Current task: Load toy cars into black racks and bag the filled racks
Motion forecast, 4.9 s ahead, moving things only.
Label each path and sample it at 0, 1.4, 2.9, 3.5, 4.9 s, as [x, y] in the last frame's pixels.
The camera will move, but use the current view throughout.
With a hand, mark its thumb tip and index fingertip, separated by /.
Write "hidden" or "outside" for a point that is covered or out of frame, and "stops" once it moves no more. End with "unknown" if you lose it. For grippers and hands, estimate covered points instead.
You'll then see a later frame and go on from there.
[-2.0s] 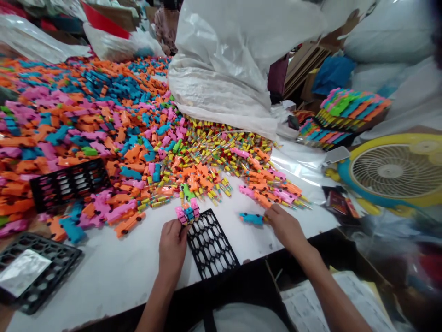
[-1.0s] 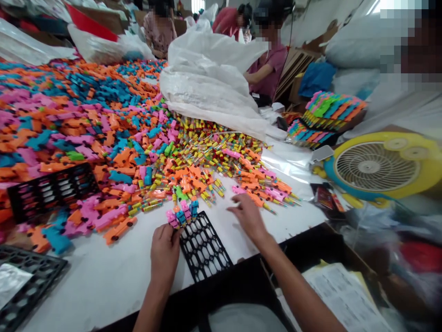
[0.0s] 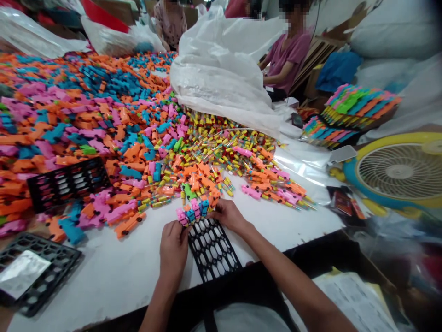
black plastic rack: [212, 249] [209, 246] [213, 235] stops
orange toy car: [213, 200] [199, 199] stops
pink toy car: [251, 192] [251, 192] [184, 233] [184, 228] [184, 228]
left hand: [188, 226]/[187, 229] [182, 228]/[182, 228] [179, 235]/[180, 227] [195, 235]/[187, 234] [192, 233]/[188, 232]
right hand: [204, 216]/[205, 211] [206, 211]/[201, 205] [196, 234]/[195, 230] [250, 205]/[248, 190] [236, 210]/[240, 212]

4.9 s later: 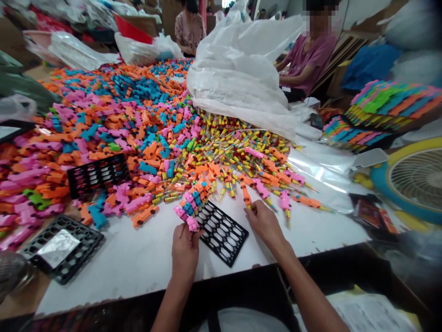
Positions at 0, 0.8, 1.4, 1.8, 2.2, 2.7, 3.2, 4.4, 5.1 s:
black plastic rack: [220, 231] [215, 245] [218, 242] [222, 236] [221, 240] stops
orange toy car with green tip: [247, 196] [219, 218] [201, 217] stops
orange toy car with blue tip: [309, 202] [309, 202] [309, 202] [307, 197] [244, 202] [219, 205] [207, 214] stops
orange toy car: hidden hidden hidden hidden hidden hidden hidden [280, 181] [212, 207]
right hand: [244, 209]/[248, 211] [212, 229]/[212, 226] [213, 221]/[212, 216] [317, 203]/[315, 199] [237, 216]/[234, 210] [207, 223]/[209, 218] [205, 224]/[205, 221] [269, 192]/[271, 188] [218, 215]/[214, 213]

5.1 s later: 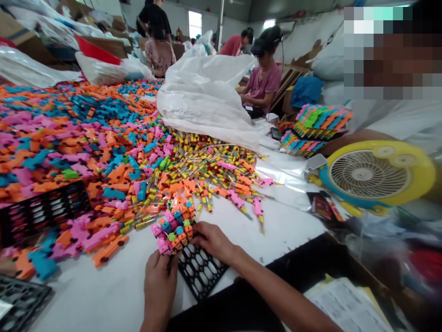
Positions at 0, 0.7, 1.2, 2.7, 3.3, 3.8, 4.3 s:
pink toy car: [236, 199] [208, 247] [197, 282] [224, 230] [197, 218] [191, 223] [191, 223]
orange toy car: hidden hidden hidden [227, 194] [227, 194] [227, 194] [218, 211]
left hand: [178, 254]/[176, 251] [189, 277]/[184, 265] [201, 284]/[198, 277] [187, 276]/[180, 270] [182, 251]/[175, 248] stops
right hand: [197, 236]/[193, 234] [225, 257]/[222, 260] [218, 285]/[214, 293] [220, 252]/[222, 247] [195, 234]/[191, 232] [236, 203]/[235, 198] [209, 228]/[209, 222]

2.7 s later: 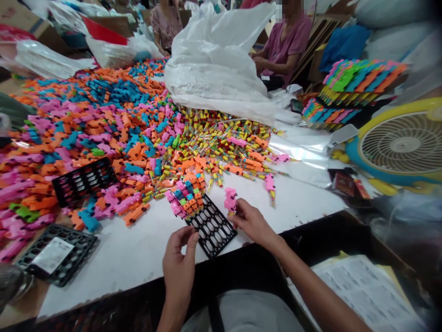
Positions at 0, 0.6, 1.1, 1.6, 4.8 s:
black plastic rack: [210, 227] [209, 228] [208, 226] [207, 228] [211, 203]
pink toy car: [231, 199] [205, 189] [200, 194] [200, 194] hidden
orange toy car: [235, 170] [235, 170] [235, 170] [225, 183] hidden
left hand: [196, 234]/[191, 230] [192, 217]/[187, 215] [189, 217]/[187, 217] [191, 217]/[188, 216] [196, 195]/[197, 183]
right hand: [226, 218]/[228, 214] [204, 203]/[199, 201] [244, 177]/[243, 173] [216, 198]/[217, 193] [247, 173]/[240, 166]

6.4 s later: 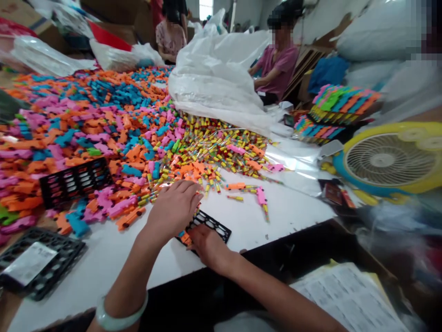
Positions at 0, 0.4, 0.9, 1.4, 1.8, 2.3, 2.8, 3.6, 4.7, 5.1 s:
black plastic rack: [209, 231] [206, 241] [207, 237] [203, 240] [204, 241] [206, 239] [204, 240] [200, 243] [183, 243] [184, 244]
pink toy car: [261, 196] [261, 196] [258, 190] [197, 227] [189, 232] [188, 235] [188, 235] [188, 235] hidden hidden
orange toy car with blue tip: [236, 186] [236, 186] [236, 186] [236, 186] [236, 186] [232, 186] [210, 214] [204, 225] hidden hidden
left hand: [201, 194]/[200, 187] [200, 194]/[198, 185] [203, 198]/[199, 178] [205, 201]/[202, 185] [205, 200]/[202, 183] [205, 201]/[200, 184] [206, 203]/[202, 184] [205, 203]/[201, 185] [160, 212]/[164, 189] [175, 211]/[172, 191]
right hand: [189, 245]/[186, 241] [205, 227]/[202, 222] [253, 209]/[258, 206] [192, 239]/[192, 236] [187, 245]/[188, 242] [247, 182]/[245, 181] [199, 234]/[201, 230] [196, 238]/[190, 233] [252, 172]/[247, 162] [249, 166]/[242, 164]

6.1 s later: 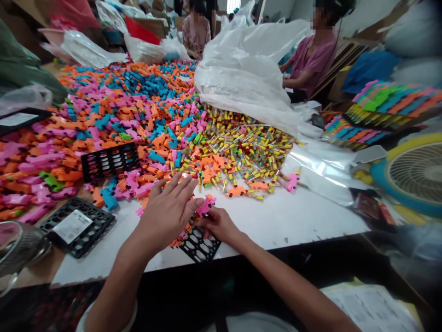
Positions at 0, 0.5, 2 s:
pink toy car: [205, 207] [193, 218] hidden
orange toy car: [236, 192] [236, 192] [198, 212]

